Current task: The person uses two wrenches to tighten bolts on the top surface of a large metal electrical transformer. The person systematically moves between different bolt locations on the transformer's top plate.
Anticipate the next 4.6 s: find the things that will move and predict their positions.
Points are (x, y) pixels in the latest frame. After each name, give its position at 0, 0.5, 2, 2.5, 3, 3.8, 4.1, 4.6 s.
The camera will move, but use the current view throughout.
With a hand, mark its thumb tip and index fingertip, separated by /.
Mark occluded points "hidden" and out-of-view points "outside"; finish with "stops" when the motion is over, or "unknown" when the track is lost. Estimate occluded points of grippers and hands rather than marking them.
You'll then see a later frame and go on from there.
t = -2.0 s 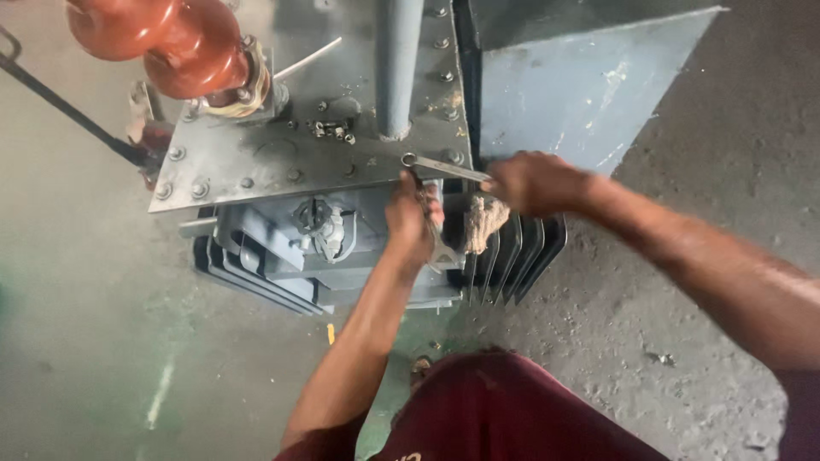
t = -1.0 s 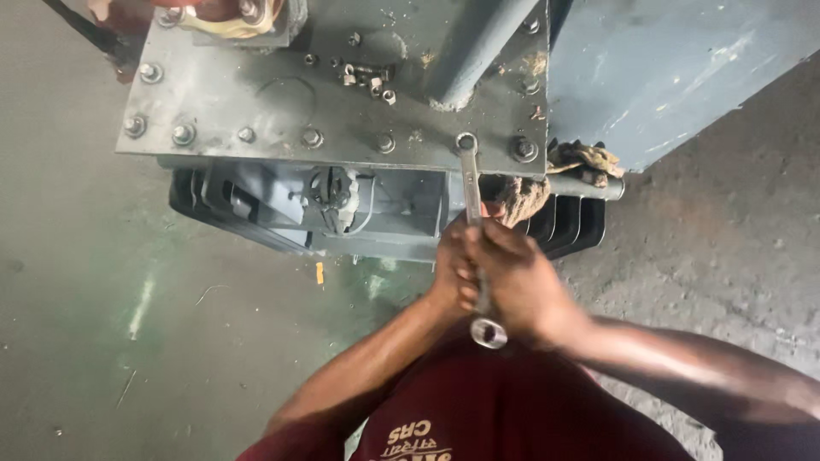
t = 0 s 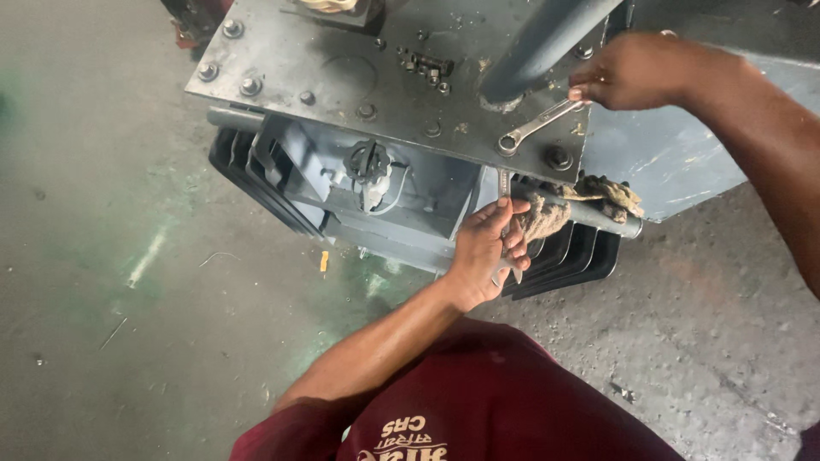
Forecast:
silver double ring wrench: (577, 101) (587, 105) (633, 171) (504, 201) (467, 180) (389, 189) (421, 137) (420, 138)
silver open-ended wrench: (505, 218) (506, 210) (433, 225) (363, 185) (382, 197) (393, 195) (398, 200) (405, 203)
left hand: (505, 199)/(526, 211) (507, 191)/(520, 204) (440, 220)/(458, 209) (363, 163)/(383, 140) (389, 158)/(405, 153) (396, 121)/(422, 137) (389, 134)/(417, 141) (403, 138)/(422, 139)
right hand: (578, 100)/(576, 93) (582, 118)/(607, 98) (631, 185)/(641, 177) (510, 214)/(513, 225) (463, 179)/(461, 195) (382, 185)/(375, 208) (412, 143)/(425, 135) (415, 146)/(423, 133)

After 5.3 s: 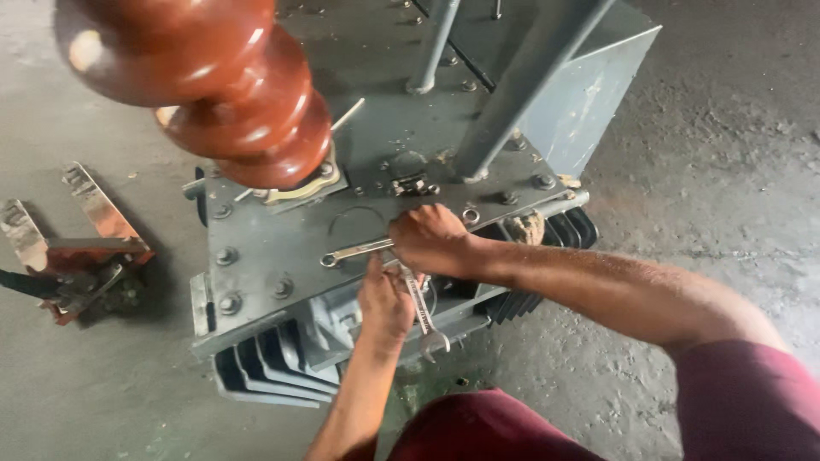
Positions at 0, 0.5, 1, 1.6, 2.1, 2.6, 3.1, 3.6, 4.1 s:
silver double ring wrench: (400, 239) (470, 215) (475, 203) (481, 221) (477, 210) (487, 223) (486, 232) (458, 275) (466, 194)
silver open-ended wrench: (418, 301) (426, 296) (440, 296) stops
left hand: (394, 254)/(402, 239) (382, 242)/(405, 239) (399, 237)/(419, 236) (402, 231)/(416, 230) (402, 229)/(417, 229) (410, 229)/(419, 231) stops
right hand: (401, 242)/(408, 238) (455, 214)/(463, 220) (453, 217)/(449, 204) (448, 243)/(448, 234) (439, 230)/(448, 221) (444, 226)/(443, 216) (439, 227)/(452, 225) (438, 260)/(446, 255) (430, 220)/(450, 225)

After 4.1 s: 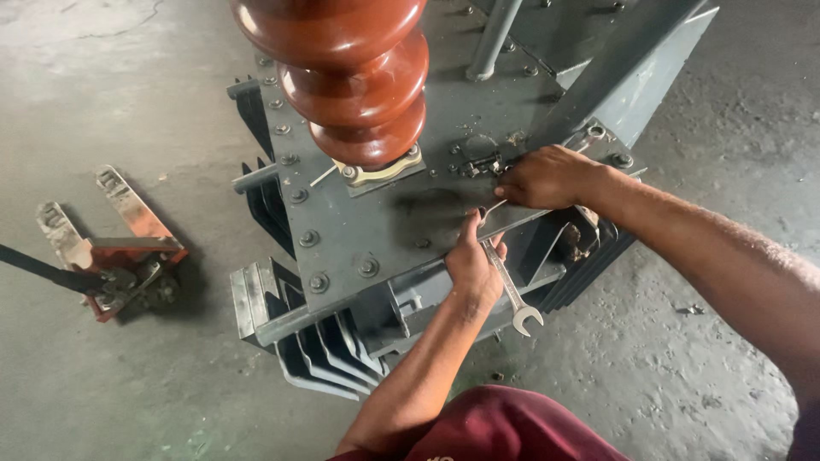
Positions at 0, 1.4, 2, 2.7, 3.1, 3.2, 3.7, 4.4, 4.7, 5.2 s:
silver double ring wrench: (536, 175) (542, 250) (530, 268) (541, 203) (471, 282) (465, 281) (530, 235) (528, 185) (524, 178) (550, 210)
silver open-ended wrench: (504, 275) (497, 274) (494, 283) (482, 274) (493, 283) (494, 284) (491, 282) (484, 282) (483, 280) (486, 267)
left hand: (474, 215)/(480, 216) (452, 222)/(483, 228) (450, 224)/(484, 230) (453, 208)/(470, 218) (423, 233)/(496, 237) (429, 230)/(502, 240) (456, 211)/(477, 223) (455, 211)/(466, 223) (455, 210)/(466, 223) (458, 199)/(467, 212)
right hand: (500, 202)/(516, 208) (546, 270)/(536, 267) (528, 273)/(521, 275) (548, 195)/(535, 205) (473, 283)/(470, 284) (455, 290)/(459, 291) (535, 233)/(528, 242) (534, 182)/(548, 191) (521, 174)/(535, 161) (550, 210)/(573, 204)

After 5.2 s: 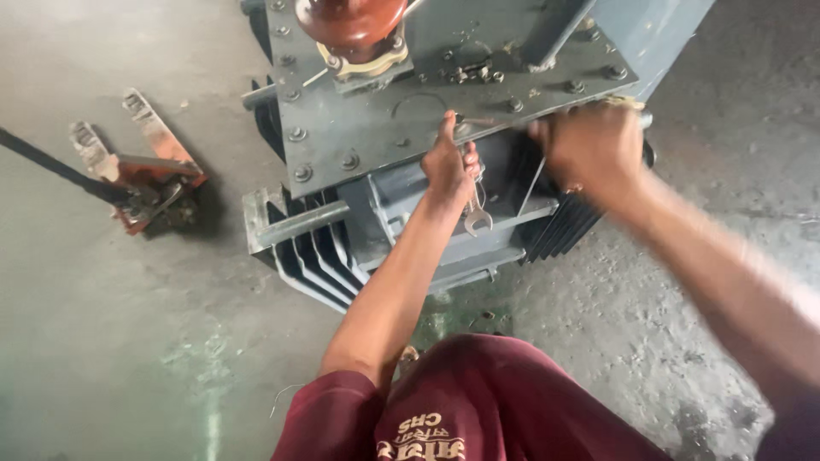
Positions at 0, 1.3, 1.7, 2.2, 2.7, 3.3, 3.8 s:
silver double ring wrench: (538, 127) (513, 181) (543, 124) (540, 122) (542, 118) (538, 157) (602, 205)
silver open-ended wrench: (473, 186) (485, 201) (478, 194) (476, 191) (484, 179) (488, 197) (440, 238)
left hand: (450, 113)/(460, 130) (439, 151)/(482, 159) (443, 134)/(475, 144) (454, 123)/(467, 139) (459, 111)/(472, 124) (465, 130)/(481, 151) (442, 211)/(455, 199)
right hand: (537, 126)/(563, 122) (512, 187)/(508, 202) (532, 122)/(544, 130) (522, 120)/(539, 130) (524, 117)/(548, 123) (531, 162)/(558, 169) (589, 203)/(585, 215)

